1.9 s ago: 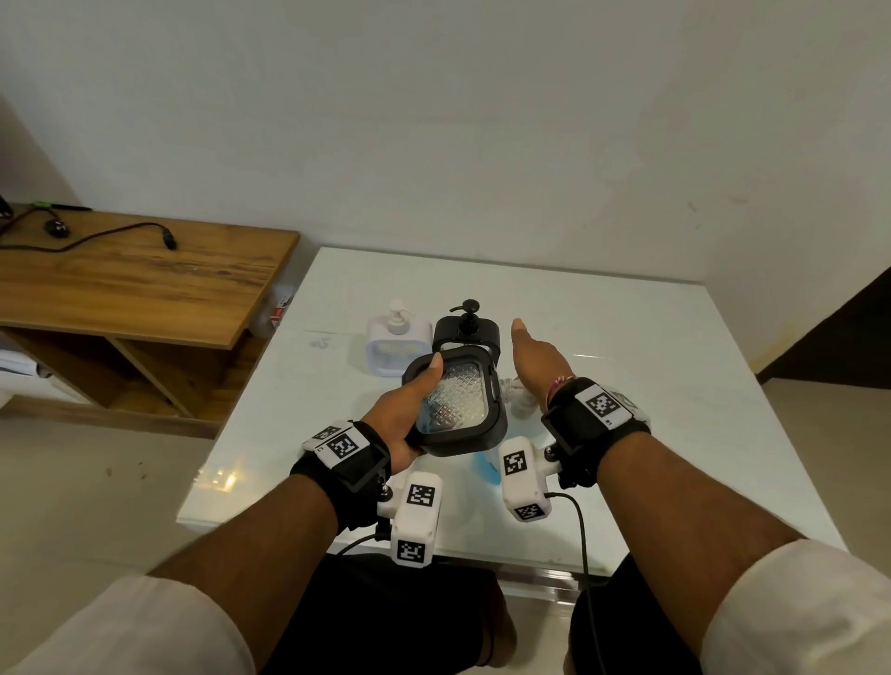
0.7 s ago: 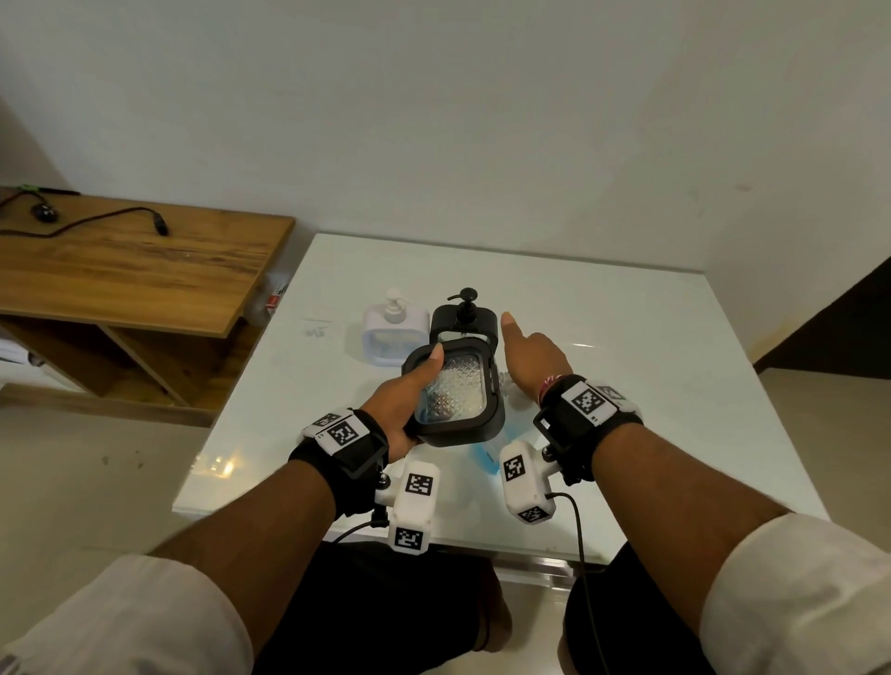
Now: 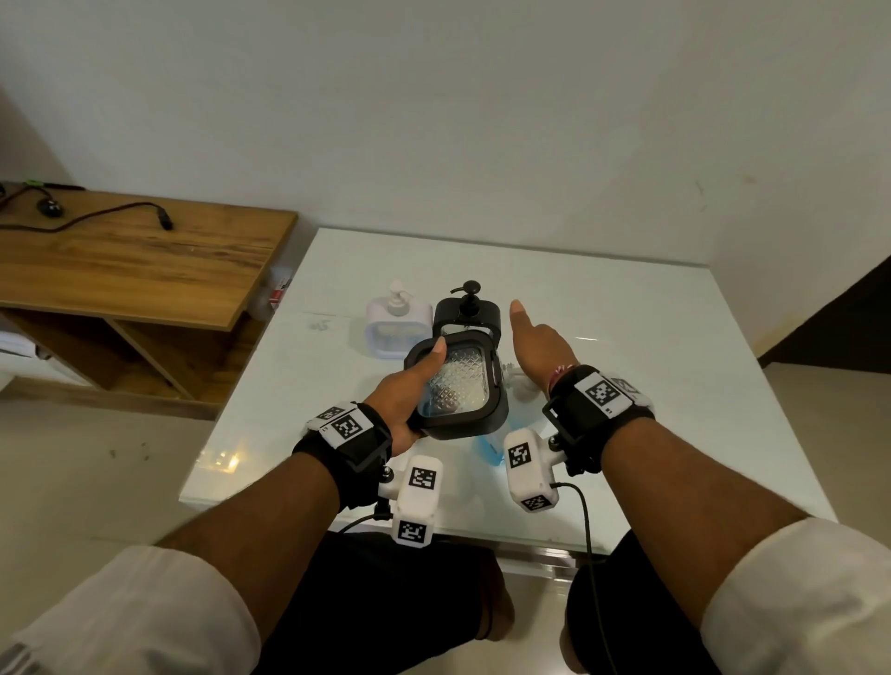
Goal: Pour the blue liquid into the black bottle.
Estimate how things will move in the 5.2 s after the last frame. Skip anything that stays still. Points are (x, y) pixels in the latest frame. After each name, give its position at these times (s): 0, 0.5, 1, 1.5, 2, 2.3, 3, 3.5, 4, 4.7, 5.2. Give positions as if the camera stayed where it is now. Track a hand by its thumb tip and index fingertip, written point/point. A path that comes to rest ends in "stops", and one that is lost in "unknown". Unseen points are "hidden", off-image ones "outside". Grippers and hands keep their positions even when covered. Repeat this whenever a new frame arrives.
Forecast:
right hand: (514, 301)/(514, 342) (506, 299)/(511, 346) (501, 300)/(510, 340) (503, 304)/(503, 355) (505, 304)/(507, 362) (498, 311)/(509, 355) (506, 308)/(508, 362) (507, 307)/(513, 363) (513, 306)/(507, 352) (507, 317)/(508, 360) (501, 318)/(500, 368)

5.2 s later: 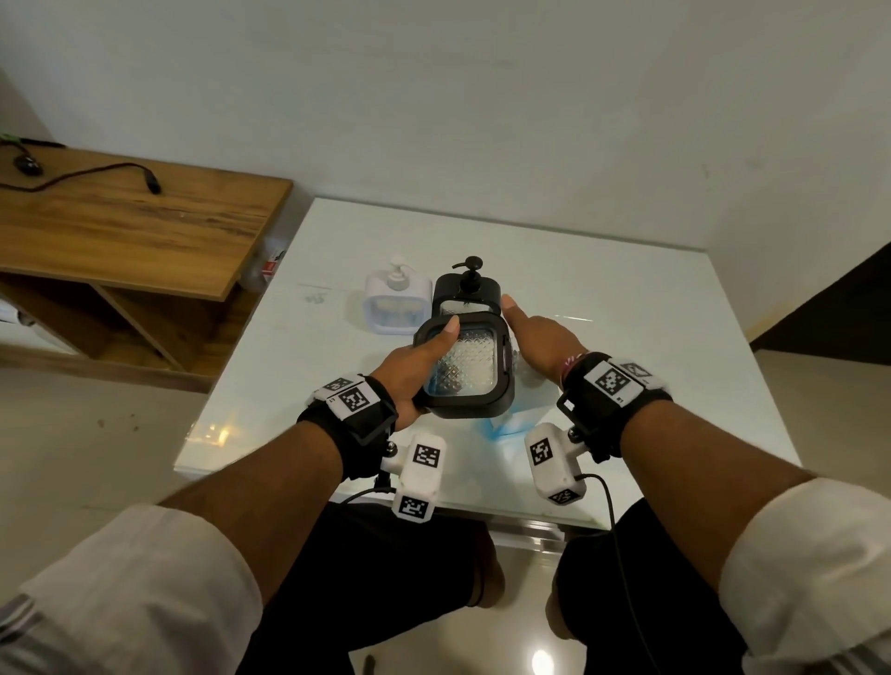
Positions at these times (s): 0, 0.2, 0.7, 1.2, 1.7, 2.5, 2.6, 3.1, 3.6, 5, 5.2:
right hand: (506, 295)/(503, 346) (512, 285)/(509, 326) (514, 291)/(511, 330) (515, 288)/(507, 330) (519, 294)/(506, 342) (515, 293)/(498, 335) (514, 296)/(503, 336) (524, 289)/(504, 342) (516, 296)/(504, 346) (541, 276)/(518, 308) (531, 279)/(517, 324)

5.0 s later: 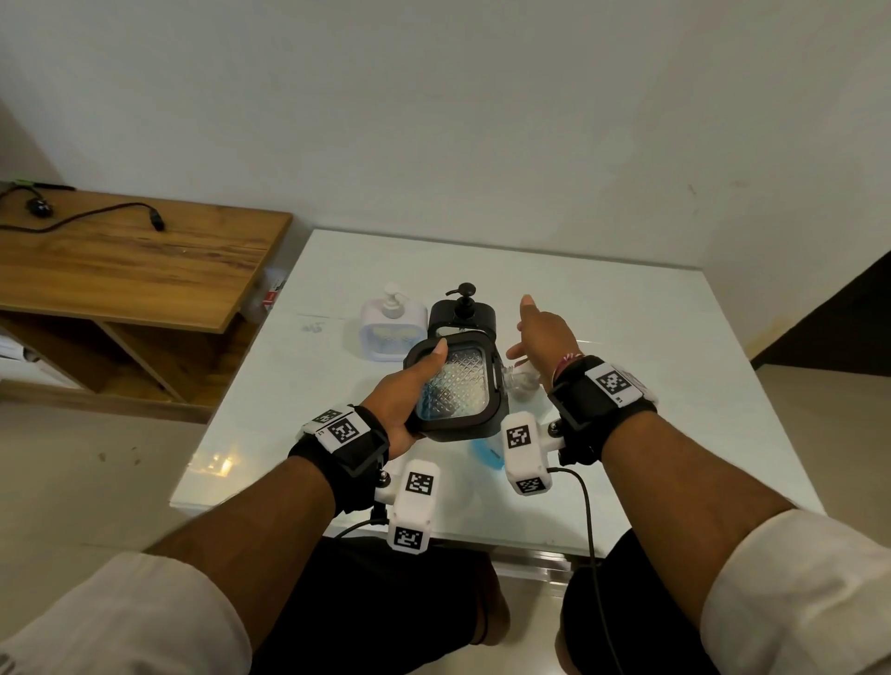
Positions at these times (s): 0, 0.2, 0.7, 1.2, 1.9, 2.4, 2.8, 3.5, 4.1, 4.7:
left hand: (445, 345)/(459, 361) (444, 344)/(461, 359) (435, 334)/(451, 345) (444, 340)/(452, 353) (439, 337)/(451, 348) (445, 340)/(448, 355) stops
right hand: (531, 300)/(510, 332) (521, 304)/(509, 348) (516, 296)/(484, 344) (515, 282)/(490, 328) (505, 300)/(482, 345) (516, 300)/(481, 350) (544, 284)/(503, 331) (520, 306)/(494, 343) (532, 302)/(508, 332) (519, 323)/(509, 347)

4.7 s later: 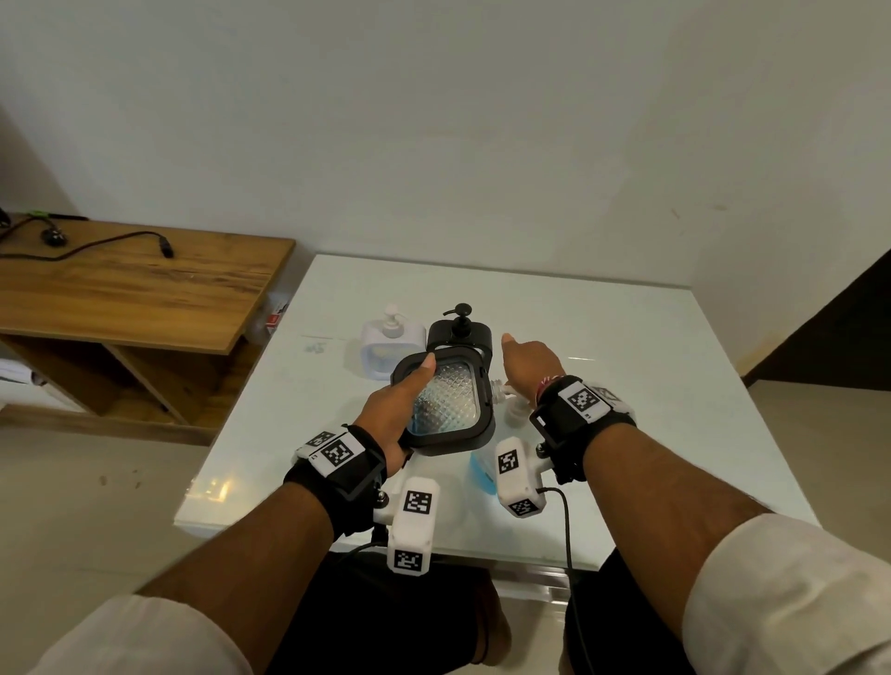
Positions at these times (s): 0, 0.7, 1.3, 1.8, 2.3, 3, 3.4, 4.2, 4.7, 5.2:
left hand: (433, 360)/(441, 374) (440, 365)/(443, 380) (436, 368)/(443, 380) (441, 369)/(443, 381) (443, 367)/(448, 379) (441, 368)/(447, 379) (439, 368)/(448, 380) (428, 358)/(462, 379) (427, 358)/(460, 374) (424, 355)/(458, 373)
right hand: (514, 341)/(505, 364) (507, 329)/(515, 362) (500, 326)/(506, 371) (502, 326)/(506, 375) stops

